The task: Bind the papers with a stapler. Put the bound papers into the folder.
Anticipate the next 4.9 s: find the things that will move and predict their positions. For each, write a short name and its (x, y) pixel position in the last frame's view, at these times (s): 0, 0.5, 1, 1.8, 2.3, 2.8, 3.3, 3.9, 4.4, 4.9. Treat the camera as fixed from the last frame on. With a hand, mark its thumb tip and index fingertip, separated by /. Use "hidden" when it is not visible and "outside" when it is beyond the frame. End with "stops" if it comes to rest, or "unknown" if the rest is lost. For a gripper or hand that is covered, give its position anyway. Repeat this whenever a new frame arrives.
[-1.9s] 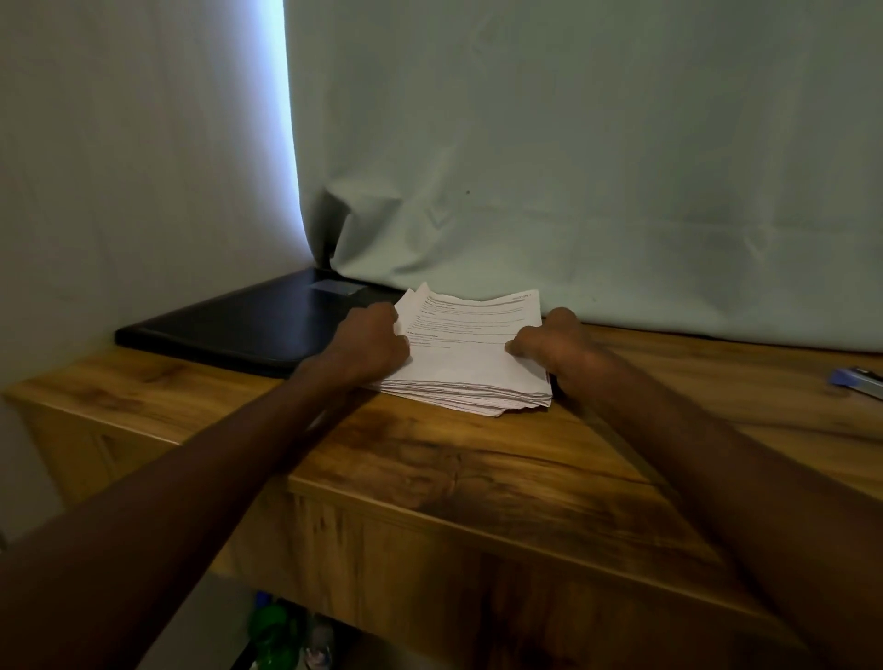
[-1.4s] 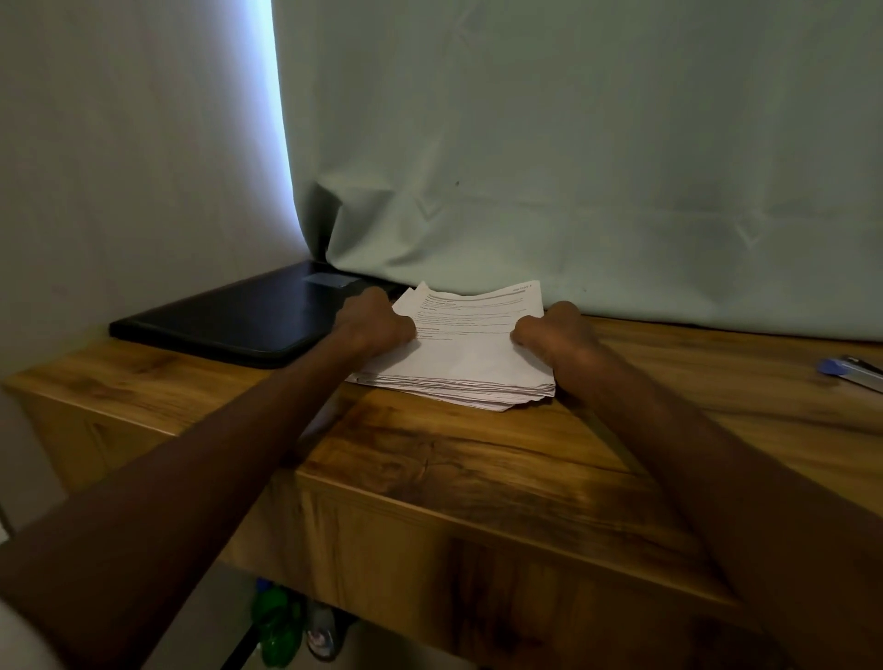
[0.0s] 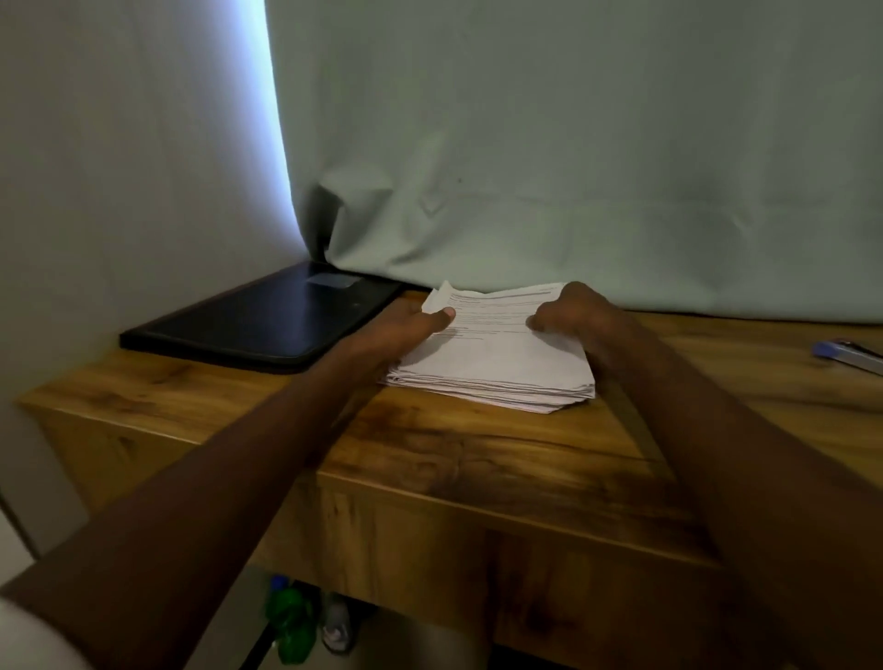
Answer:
black zip folder with clear sleeves: (265, 316) (265, 316) (265, 316) (325, 357) (412, 349) (320, 342) (297, 347) (275, 352) (288, 353) (336, 348)
thick stack of printed papers: (494, 358) (679, 385) (671, 378) stops
stapled packet of printed papers: (494, 338) (663, 361) (672, 357) stops
left hand: (451, 308)/(438, 317) (606, 347)/(577, 354) (360, 299)/(341, 299) (273, 352)/(250, 354) (357, 355)/(336, 349) (283, 279)/(263, 240) (218, 307)/(141, 317) (303, 242)/(275, 243) (451, 406)/(458, 397) (479, 306)/(464, 297)
right hand: (531, 322)/(554, 311) (704, 351)/(722, 340) (450, 295)/(452, 288) (369, 369)/(391, 370) (481, 320)/(504, 302) (331, 130)/(321, 123) (262, 320)/(283, 299) (313, 264)/(298, 285) (451, 310)/(437, 302) (508, 313)/(515, 302)

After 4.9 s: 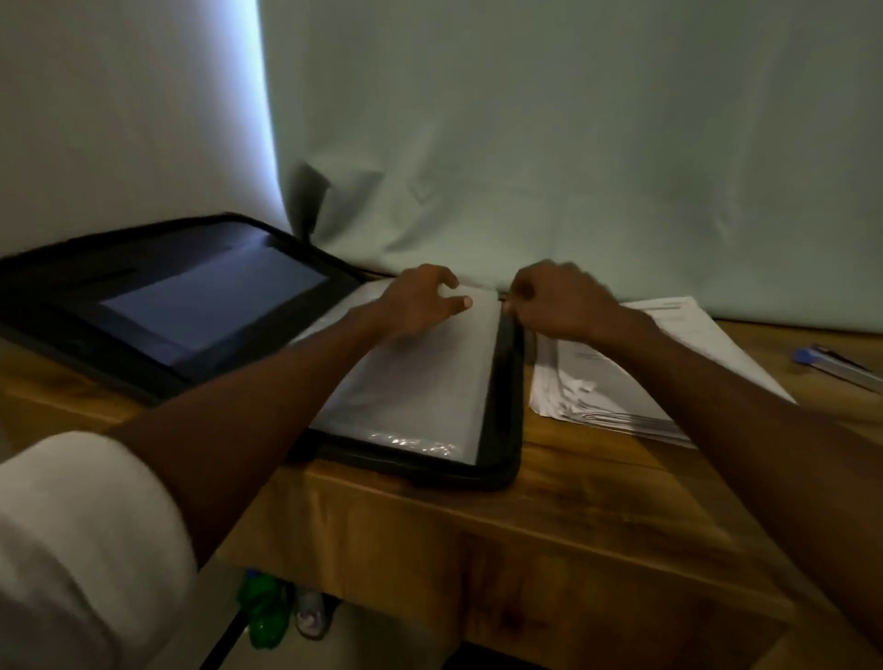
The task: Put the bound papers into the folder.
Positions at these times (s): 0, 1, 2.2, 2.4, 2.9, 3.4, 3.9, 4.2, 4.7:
stapled packet of printed papers: (655, 359) (650, 355) (568, 185) (561, 160) (520, 174) (530, 182) (510, 161) (524, 171) (511, 187)
left hand: (469, 301)/(454, 291) (574, 286)/(578, 283) (481, 174)/(500, 206) (430, 232)/(429, 246) (435, 294)/(429, 289) (435, 280)/(436, 276) (447, 268)/(447, 266) (448, 267)/(453, 260) (446, 261)/(445, 253)
right hand: (497, 309)/(505, 299) (710, 289)/(737, 289) (588, 245)/(586, 209) (556, 212)/(558, 193) (505, 221)/(509, 214) (509, 229)/(513, 225) (489, 215)/(500, 194) (500, 219)/(513, 195) (508, 218)/(517, 192)

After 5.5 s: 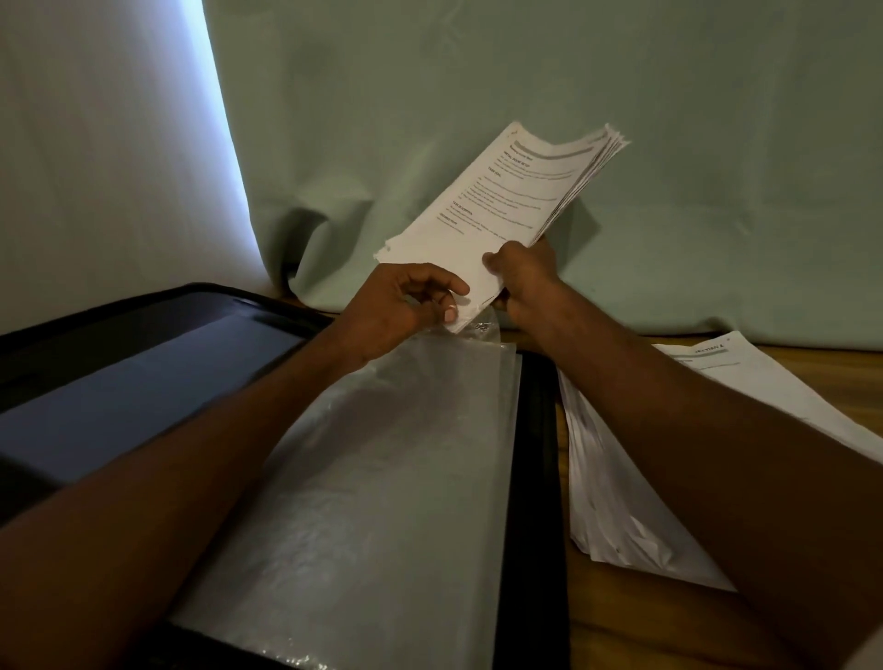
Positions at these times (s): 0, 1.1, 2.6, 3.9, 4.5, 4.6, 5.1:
stapled packet of printed papers: (497, 224) (459, 269) (466, 272) (441, 296) (447, 310) (447, 316) (437, 320)
left hand: (451, 312)/(459, 289) (381, 329)/(381, 327) (354, 332)/(361, 336) (371, 334)/(369, 337) (465, 328)/(460, 334) (472, 324)/(464, 329) (405, 344)/(398, 341)
right hand: (489, 265)/(498, 229) (465, 314)/(461, 287) (484, 303)/(486, 278) (465, 324)/(454, 307) (470, 317)/(459, 305) (473, 314)/(463, 302) (470, 329)/(456, 312)

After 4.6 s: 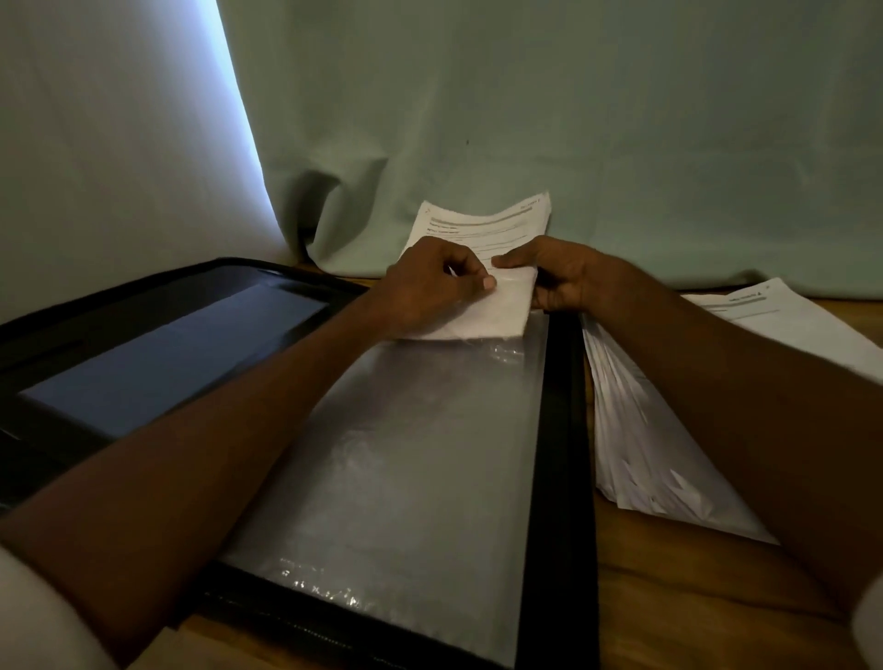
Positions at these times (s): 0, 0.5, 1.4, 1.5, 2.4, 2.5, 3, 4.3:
stapled packet of printed papers: (466, 273) (457, 278) (456, 304) (444, 322) (417, 396) (420, 392) (415, 423) (387, 384)
left hand: (493, 279)/(484, 286) (424, 303)/(417, 300) (500, 269)/(497, 272) (498, 266)/(490, 272) (350, 292)/(357, 292) (355, 294)/(360, 295) (362, 302)/(366, 304) (538, 536)/(488, 538)
right hand: (494, 271)/(483, 259) (491, 285)/(475, 269) (508, 268)/(497, 261) (502, 277)/(488, 270) (467, 288)/(475, 305) (465, 294)/(464, 297) (458, 304)/(460, 309) (554, 389)/(509, 385)

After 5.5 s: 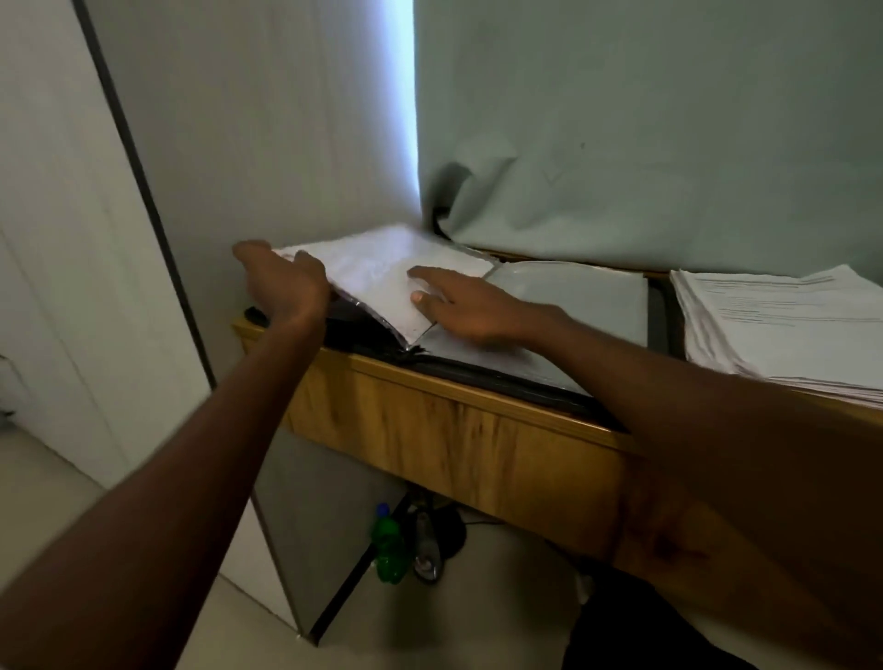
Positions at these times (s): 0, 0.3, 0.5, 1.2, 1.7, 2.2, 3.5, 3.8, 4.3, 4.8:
stapled packet of printed papers: (386, 276) (394, 290) (417, 284) stops
stapled packet of printed papers: (793, 322) (793, 322) (793, 322) (793, 322) (793, 322) (811, 295) (807, 271) (783, 235) (773, 131) (820, 136)
left hand: (298, 251)/(272, 250) (305, 292)/(274, 275) (365, 275)/(349, 238) (645, 285)/(611, 285) (708, 280)/(669, 273) (706, 252)/(680, 262) (688, 195)/(686, 193) (666, 191)/(653, 194) (695, 202)/(683, 195) (725, 237)/(708, 222)
right hand: (413, 294)/(411, 275) (407, 308)/(407, 293) (438, 289)/(443, 271) (665, 262)/(649, 259) (830, 282)/(850, 270) outside (872, 180)/(874, 226) (798, 207)/(809, 195) (805, 204)/(820, 188) (816, 228)/(819, 205)

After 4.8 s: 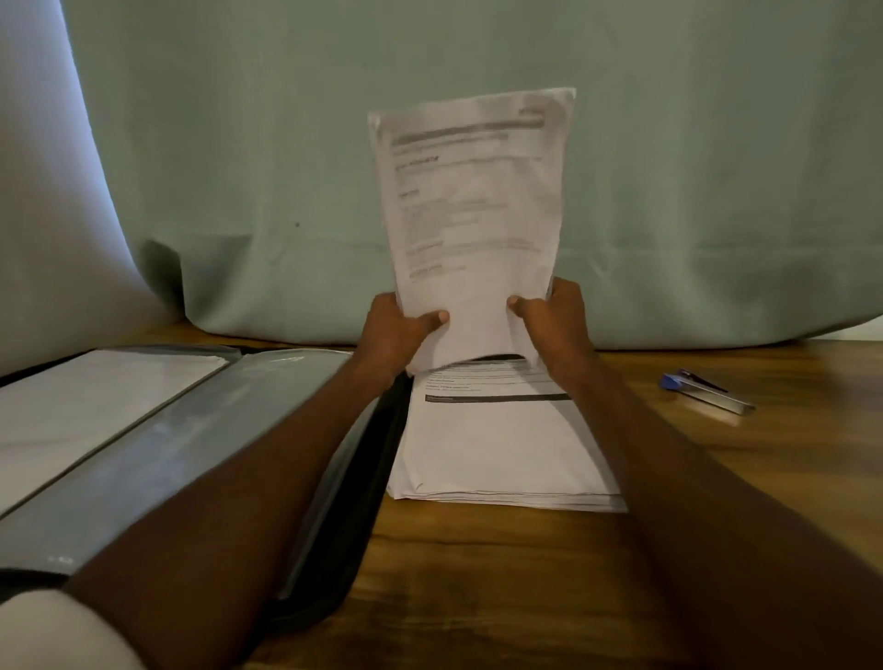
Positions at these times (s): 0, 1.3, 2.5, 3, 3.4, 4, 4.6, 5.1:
stapled packet of printed papers: (472, 228) (328, 212) (327, 234) (318, 260) (321, 277) (321, 285) (320, 288) (304, 277)
left hand: (443, 317)/(430, 302) (297, 361)/(298, 354) (310, 334)/(311, 334) (285, 350)/(297, 315) (243, 353)/(266, 331) (238, 349)/(249, 353) (258, 355)/(264, 354) (241, 347)/(253, 348)
right hand: (512, 305)/(512, 284) (362, 264)/(355, 260) (350, 291)/(361, 289) (356, 297)/(363, 291) (366, 315)/(364, 307) (367, 316)/(366, 305) (366, 310)/(369, 305) (356, 293)/(360, 290)

